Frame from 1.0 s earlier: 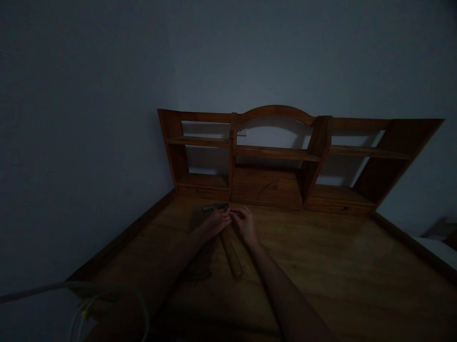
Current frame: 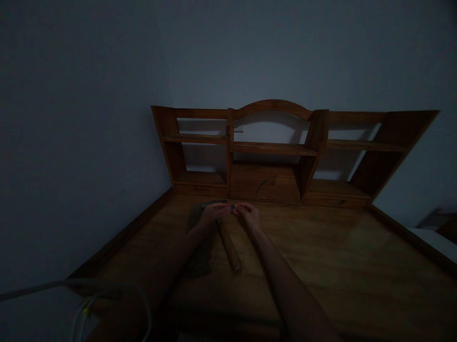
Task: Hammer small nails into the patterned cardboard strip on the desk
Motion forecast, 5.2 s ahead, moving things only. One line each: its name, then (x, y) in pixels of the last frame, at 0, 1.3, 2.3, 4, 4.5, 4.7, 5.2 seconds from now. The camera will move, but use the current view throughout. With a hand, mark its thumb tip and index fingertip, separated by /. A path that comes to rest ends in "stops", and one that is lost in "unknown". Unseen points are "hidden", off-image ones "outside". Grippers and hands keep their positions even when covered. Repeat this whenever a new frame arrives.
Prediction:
left hand: (228, 208)/(229, 206) (229, 209)/(230, 206) (231, 208)/(231, 205) (233, 208)/(231, 207) (232, 209)/(232, 207) (232, 211)/(233, 208) (235, 220)/(237, 224)

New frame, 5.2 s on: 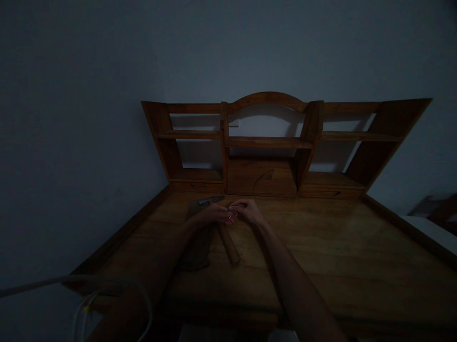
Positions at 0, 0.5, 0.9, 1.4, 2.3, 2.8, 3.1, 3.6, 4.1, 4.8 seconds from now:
bunch of small silver nails: (231, 211) (231, 206) (229, 204) (228, 202) (233, 202) (232, 202) (237, 202) (237, 202) (236, 205) (236, 207)
left hand: (232, 214)/(234, 218) (231, 211)/(234, 215) (230, 208)/(232, 211) (230, 206)/(231, 209) (232, 212)/(236, 212) (229, 200)/(235, 206) (218, 192)/(228, 207) (219, 193)/(227, 207) (238, 220)/(239, 195) (237, 216)/(239, 200)
right hand: (231, 208)/(231, 207) (237, 197)/(234, 197) (241, 195)/(237, 199) (238, 196)/(235, 199) (231, 203)/(228, 206) (233, 200)/(231, 200) (238, 197)/(236, 195) (237, 198)/(236, 197) (235, 201)/(234, 201) (234, 205)/(232, 205)

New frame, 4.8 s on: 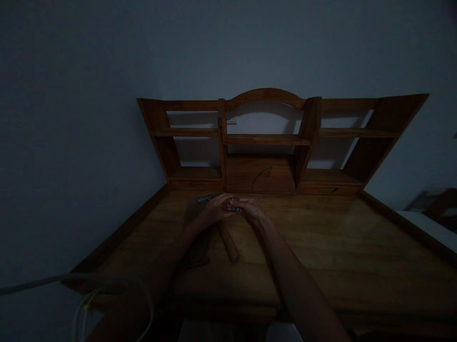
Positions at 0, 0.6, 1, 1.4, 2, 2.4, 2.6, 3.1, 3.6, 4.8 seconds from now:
bunch of small silver nails: (234, 204) (234, 205) (234, 204) (234, 204) (232, 205) (233, 206) (233, 205) (233, 204) (249, 198) (235, 198)
single small silver nail: hidden (245, 233) (245, 233) (245, 233) (245, 233) (245, 233) (245, 233) (245, 233) (245, 233) (232, 198)
left hand: (235, 214)/(237, 198) (235, 213)/(237, 198) (235, 214)/(236, 198) (236, 214)/(237, 198) (234, 214)/(237, 198) (234, 215)/(238, 200) (234, 214)/(238, 200) (235, 214)/(238, 199) (240, 222)/(240, 213) (231, 199)/(232, 200)
right hand: (232, 202)/(231, 203) (232, 203)/(231, 203) (232, 203)/(230, 203) (232, 203)/(229, 203) (231, 205)/(228, 205) (231, 205)/(228, 205) (232, 205)/(229, 205) (232, 204)/(229, 204) (248, 192)/(249, 192) (233, 196)/(233, 196)

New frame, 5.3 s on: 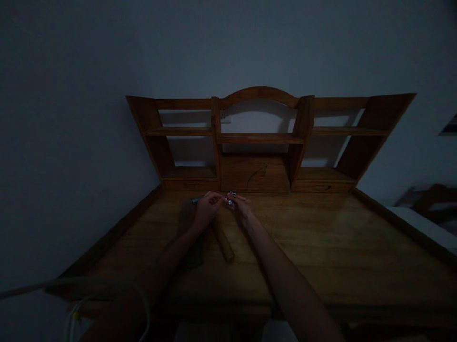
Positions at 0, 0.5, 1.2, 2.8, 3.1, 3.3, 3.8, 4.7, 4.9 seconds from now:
left hand: (222, 198)/(223, 199) (223, 201)/(223, 201) (233, 213)/(230, 190) (231, 211)/(235, 210) (233, 215)/(235, 214) (233, 213)/(236, 212) (227, 201)/(228, 200) (223, 199)/(221, 198) (223, 201)/(221, 201)

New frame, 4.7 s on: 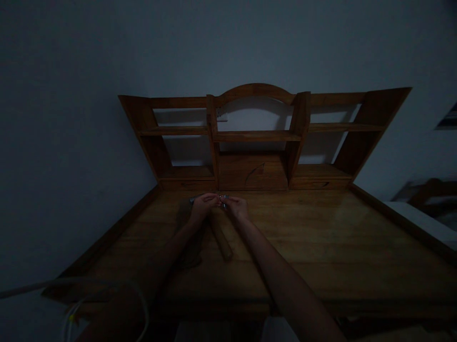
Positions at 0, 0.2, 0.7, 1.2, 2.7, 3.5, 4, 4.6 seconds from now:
left hand: (219, 198)/(218, 197) (220, 200)/(218, 199) (219, 201)/(221, 201) (221, 197)/(223, 194) (229, 210)/(227, 194) stops

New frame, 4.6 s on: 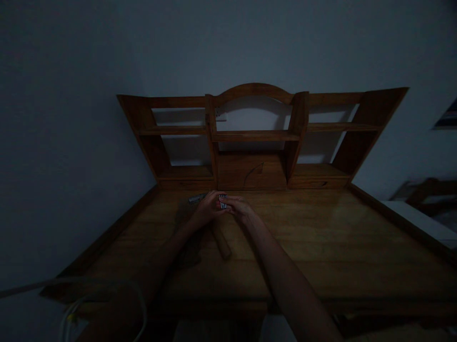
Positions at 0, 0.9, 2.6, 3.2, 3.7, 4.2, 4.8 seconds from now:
left hand: (227, 209)/(227, 195) (225, 203)/(224, 189) (224, 204)/(224, 209) (224, 202)/(224, 208) (223, 202)/(223, 208) (224, 203)/(226, 210) (218, 202)/(223, 206)

